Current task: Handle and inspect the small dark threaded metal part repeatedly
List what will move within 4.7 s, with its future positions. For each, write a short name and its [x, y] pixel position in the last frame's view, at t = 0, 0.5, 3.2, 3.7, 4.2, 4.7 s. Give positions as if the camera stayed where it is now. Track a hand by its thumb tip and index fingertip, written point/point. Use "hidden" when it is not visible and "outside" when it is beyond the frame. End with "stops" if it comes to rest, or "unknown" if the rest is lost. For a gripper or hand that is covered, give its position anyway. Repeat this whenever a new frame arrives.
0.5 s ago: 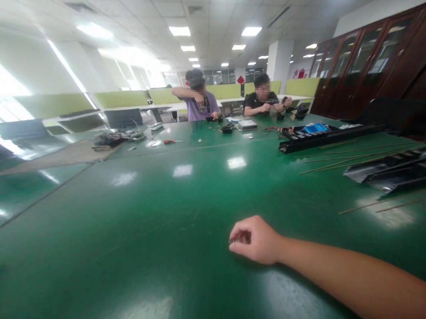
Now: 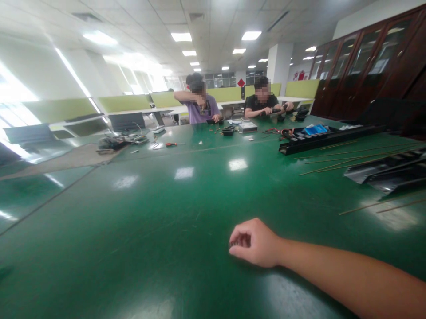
dark metal cylinder with shaft: hidden hidden [145, 227] [218, 241] [222, 238] [225, 233]
small coil spring: hidden hidden hidden [228, 239] [232, 234] [236, 230]
right hand: [230, 253]/[231, 249] [227, 245]/[226, 243] [235, 248]/[229, 238] [243, 244]/[226, 227] [238, 245]/[229, 235] [235, 237]/[230, 233]

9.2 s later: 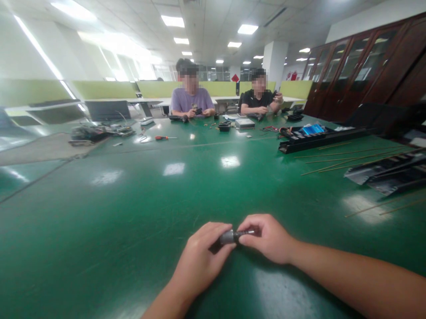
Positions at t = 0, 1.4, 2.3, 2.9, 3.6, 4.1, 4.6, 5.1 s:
dark metal cylinder with shaft: [230, 237] [228, 235] [226, 235] [224, 234] [221, 235] stops
left hand: [230, 243]/[234, 229] [228, 241]/[231, 228] [227, 241]/[230, 228] [224, 241]/[228, 227] [221, 241]/[224, 227] stops
right hand: [240, 239]/[237, 237] [241, 239]/[241, 235] [242, 238]/[243, 234] stops

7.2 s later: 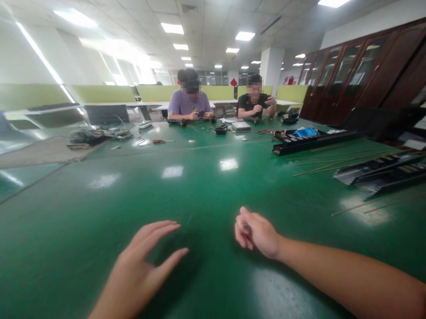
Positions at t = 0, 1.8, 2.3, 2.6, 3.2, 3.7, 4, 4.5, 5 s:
dark metal cylinder with shaft: hidden hidden hidden hidden [208, 234] [217, 240] stops
small coil spring: hidden hidden hidden hidden [216, 229] [229, 238] [231, 237] stops
right hand: [241, 208]/[244, 235] [231, 223]/[229, 249] [228, 228]/[229, 251] [228, 231]/[229, 253] [231, 242]/[228, 219] [232, 249]/[226, 234] [229, 247]/[224, 236] [229, 248]/[226, 242] [229, 248]/[226, 242]

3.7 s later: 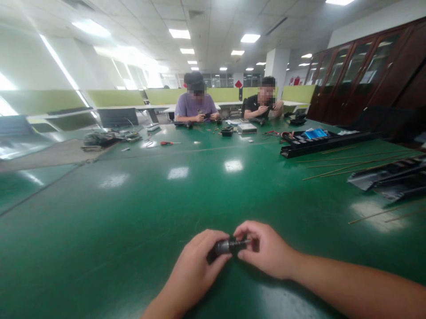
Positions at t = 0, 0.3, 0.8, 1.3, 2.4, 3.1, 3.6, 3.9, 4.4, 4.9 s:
right hand: [241, 256]/[235, 240] [239, 254]/[233, 242] [239, 255]/[235, 249] [238, 255]/[236, 248] [239, 256]/[240, 249] stops

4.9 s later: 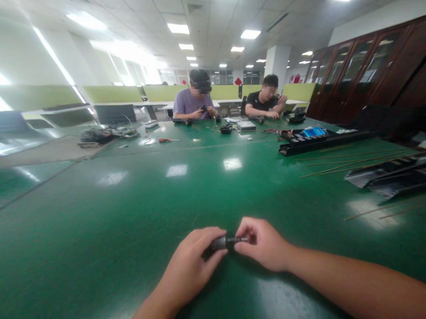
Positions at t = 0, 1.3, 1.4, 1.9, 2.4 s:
dark metal cylinder with shaft: [222, 242] [218, 240] [218, 241] [216, 239] [214, 237]
left hand: [221, 251]/[226, 236] [218, 248]/[223, 233] [217, 248]/[222, 233] [216, 247]/[220, 232] [213, 244]/[217, 231]

